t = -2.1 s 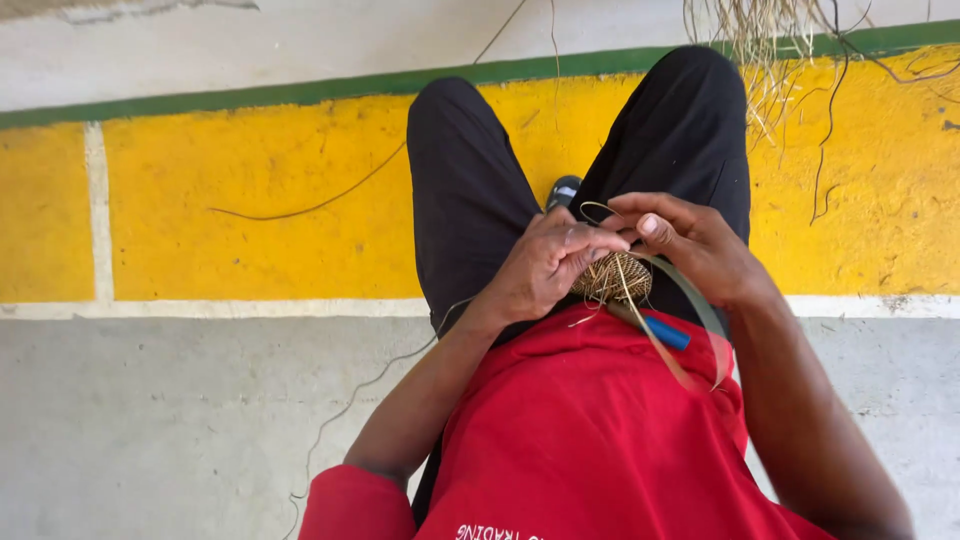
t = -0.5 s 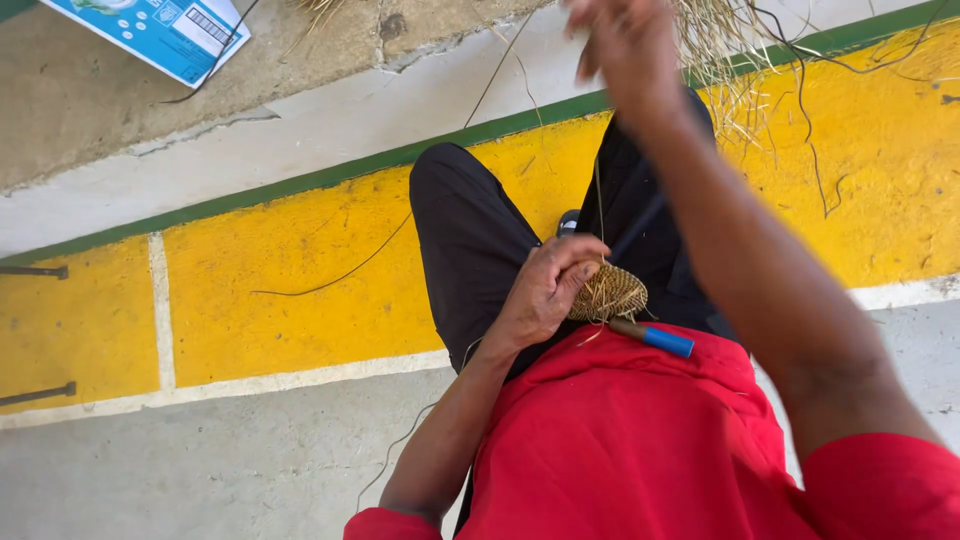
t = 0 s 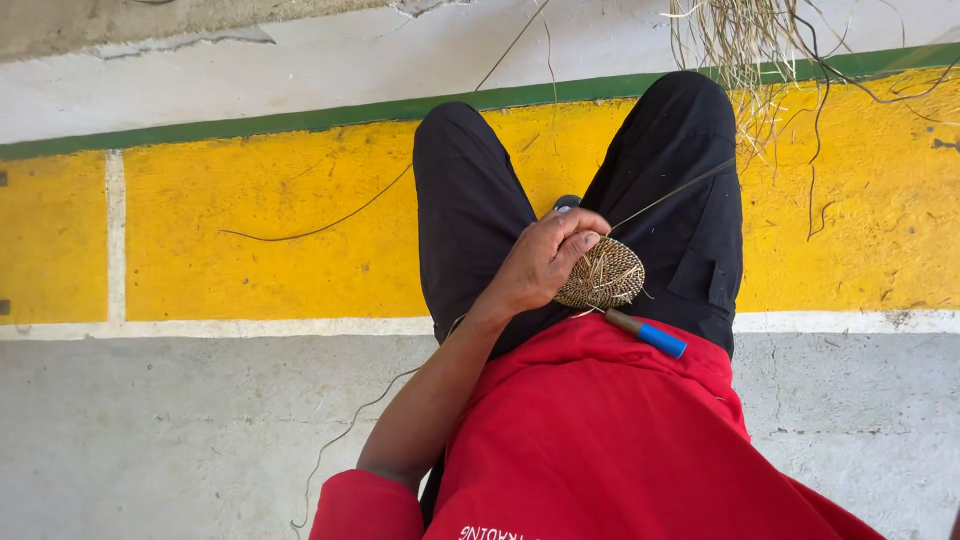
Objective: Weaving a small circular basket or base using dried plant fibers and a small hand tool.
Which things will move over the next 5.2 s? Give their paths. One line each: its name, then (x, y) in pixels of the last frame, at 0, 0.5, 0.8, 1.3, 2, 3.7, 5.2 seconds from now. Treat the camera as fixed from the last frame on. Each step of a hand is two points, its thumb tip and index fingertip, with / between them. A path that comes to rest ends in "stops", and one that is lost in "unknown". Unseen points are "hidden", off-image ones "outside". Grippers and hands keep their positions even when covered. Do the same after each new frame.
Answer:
long pale weaving fiber strand: (651, 174) (683, 176) (705, 178) (611, 131) (702, 168) hidden hidden
left hand: (593, 233)/(600, 227) (590, 224)/(598, 220) (588, 224)/(600, 221) (591, 228)/(605, 222) (598, 255)/(615, 242) (584, 247)/(600, 238) (588, 228)/(596, 231)

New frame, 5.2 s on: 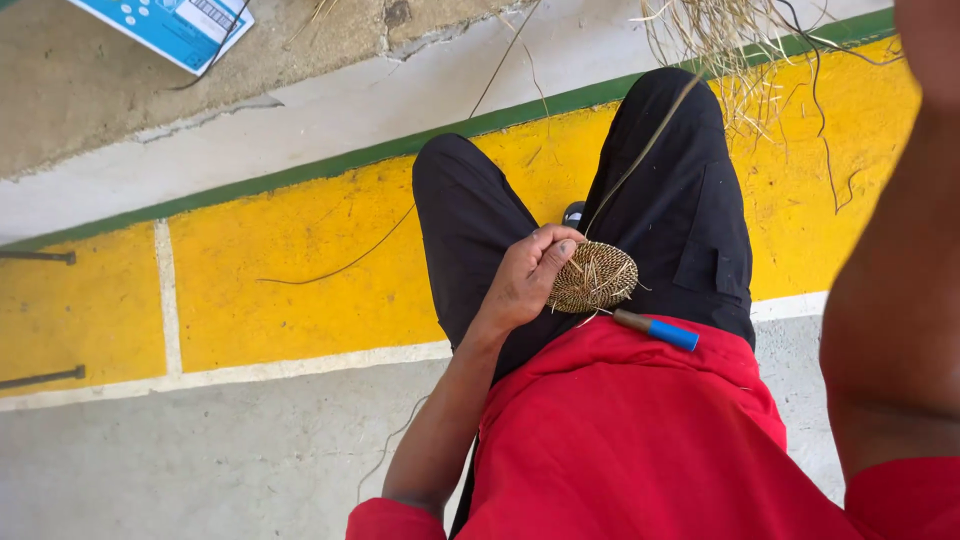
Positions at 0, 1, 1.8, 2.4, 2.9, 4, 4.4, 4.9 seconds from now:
small round woven basket base: (591, 278) (578, 286) (587, 287) (579, 289) (587, 286) (567, 304) (570, 303) (576, 315)
long pale weaving fiber strand: hidden (551, 198) (607, 134) (530, 115) (572, 160) (703, 263) (698, 212) (721, 173)
left hand: (570, 242)/(582, 245) (569, 245)/(577, 257) (567, 246)/(583, 253) (567, 251)/(584, 254) (571, 267)/(584, 251) (561, 324)/(543, 305) (569, 320)/(553, 309) (581, 312)/(569, 299)

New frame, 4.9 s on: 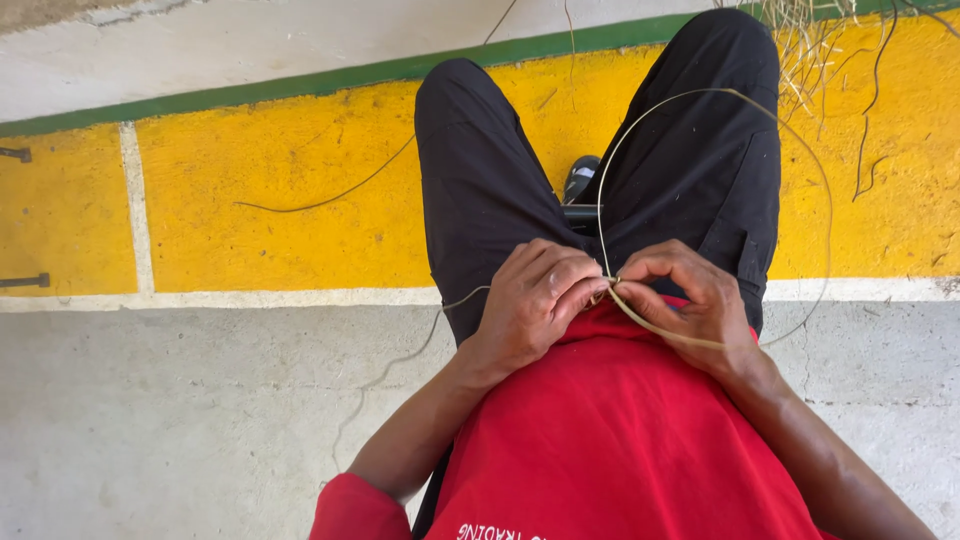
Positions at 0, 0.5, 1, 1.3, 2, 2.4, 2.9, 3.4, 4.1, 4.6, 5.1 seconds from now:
small round woven basket base: (597, 288) (595, 292) (608, 278) (613, 273) (607, 277) (611, 272) (615, 273) (613, 272) (618, 266) (613, 260) (608, 271)
long pale weaving fiber strand: (802, 143) (797, 184) (701, 401) (708, 410) (743, 443) (653, 325) (677, 329) (715, 204) (678, 124) (653, 113) (629, 103)
left hand: (604, 286)/(594, 272) (590, 285)/(584, 275) (602, 260)/(607, 249) (607, 254)/(611, 242) (602, 256)/(622, 248) (600, 240)/(616, 234) (609, 247)/(624, 238) (609, 241)/(627, 233) (615, 237)/(625, 228) (603, 222)/(621, 219) (612, 234)/(620, 220)
right hand: (620, 290)/(630, 278) (618, 295)/(628, 284) (622, 224)/(617, 223) (656, 215)/(664, 216) (634, 223)/(633, 215) (636, 200)/(622, 192) (634, 158)/(622, 160) (633, 212)/(624, 212) outside unknown

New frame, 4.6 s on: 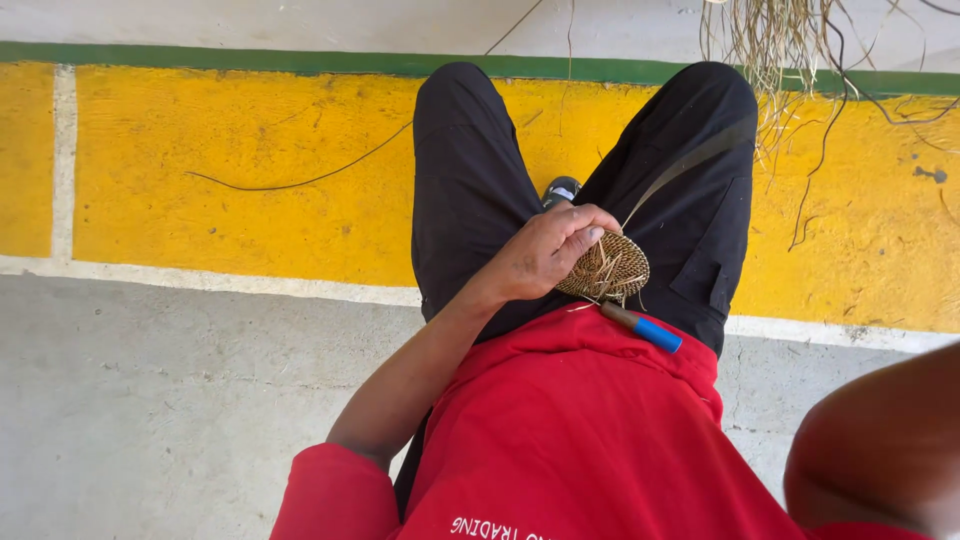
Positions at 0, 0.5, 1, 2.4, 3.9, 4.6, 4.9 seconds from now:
small round woven basket base: (603, 267) (601, 276) (603, 267) (593, 271) (609, 290) stops
long pale weaving fiber strand: (657, 135) (636, 122) (610, 66) (692, 119) (706, 195) (651, 193) (695, 374)
left hand: (599, 230)/(614, 230) (610, 240)/(616, 230) (610, 222)/(608, 228) (587, 247)/(615, 218) (602, 269)/(603, 261) (605, 267)/(610, 259) (604, 269)/(618, 255)

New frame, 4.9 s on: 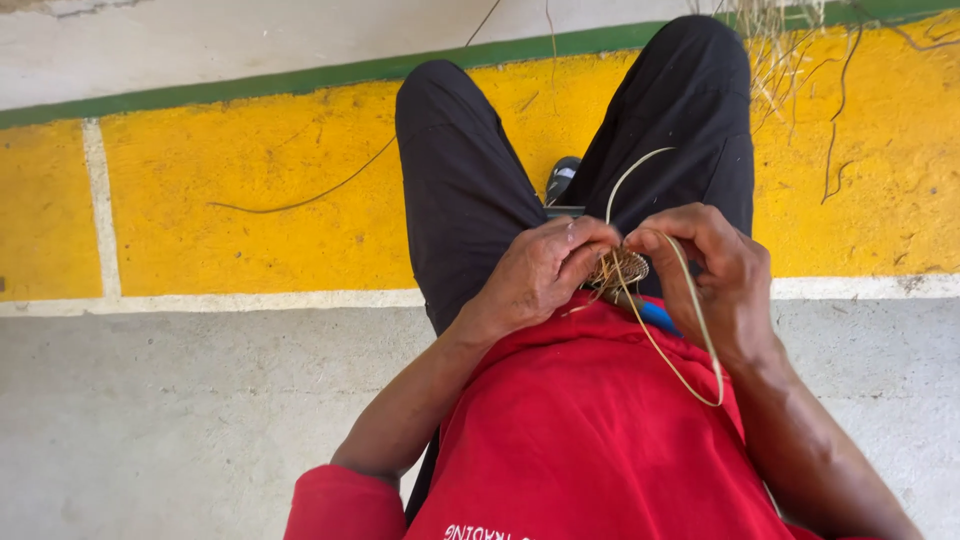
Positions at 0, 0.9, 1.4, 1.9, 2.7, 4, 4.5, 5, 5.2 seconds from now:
small round woven basket base: (615, 270) (608, 264) (617, 270) (604, 264) (602, 256) (601, 242) stops
long pale weaving fiber strand: (708, 353) (641, 281) (636, 172) (623, 157) (597, 130) (595, 58) (598, 40) (628, 48) outside
left hand: (603, 252)/(616, 236) (601, 243)/(619, 233) (611, 251)/(627, 242) (599, 225)/(605, 224) (595, 197)/(607, 216) (607, 220)/(611, 202) (614, 221)/(613, 194) (617, 224)/(619, 190) (618, 223)/(619, 187)
right hand: (647, 226)/(654, 226) (634, 178)/(622, 164) outside unknown

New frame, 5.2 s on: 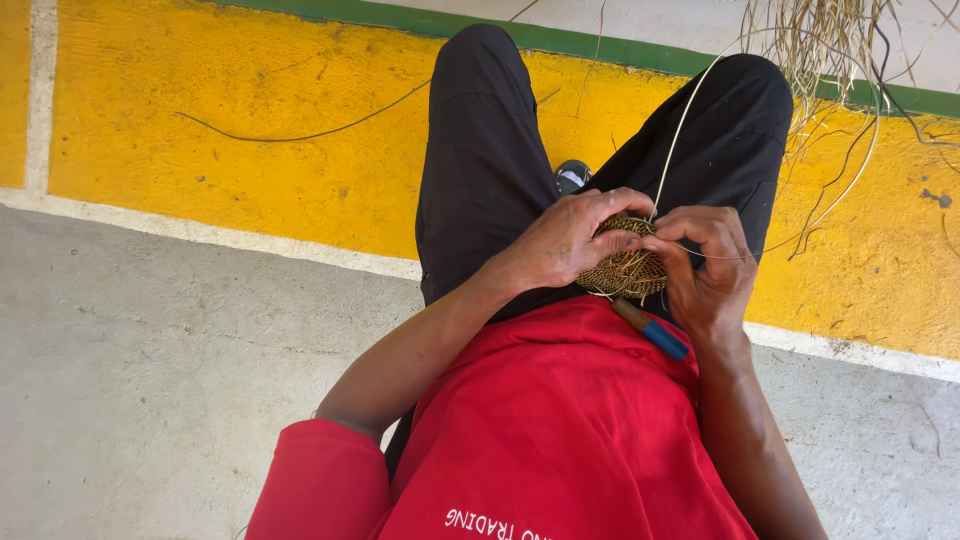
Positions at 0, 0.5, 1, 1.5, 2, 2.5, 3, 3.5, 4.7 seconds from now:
small round woven basket base: (622, 258) (622, 259) (622, 260) (619, 268) (627, 296) (618, 290) (588, 283) (575, 284) (592, 289)
long pale weaving fiber strand: (765, 33) (716, 59) (711, 66) (731, 77) (704, 486) (668, 163) (648, 190) (628, 193) (611, 187)
left hand: (644, 242)/(651, 209) (643, 246)/(651, 212) (643, 248)/(652, 213) (621, 260)/(644, 223) (605, 313)/(647, 277) (612, 300)/(617, 260) (554, 278)/(563, 259) (562, 281)/(539, 290) (582, 304)/(553, 305)
right hand: (645, 234)/(668, 233) (656, 238)/(676, 233) (655, 233)/(673, 227) (631, 251)/(653, 247) (623, 287)/(612, 273) (688, 233)/(689, 228) (630, 319)/(622, 291) (623, 323)/(600, 295) (621, 334)/(611, 313)

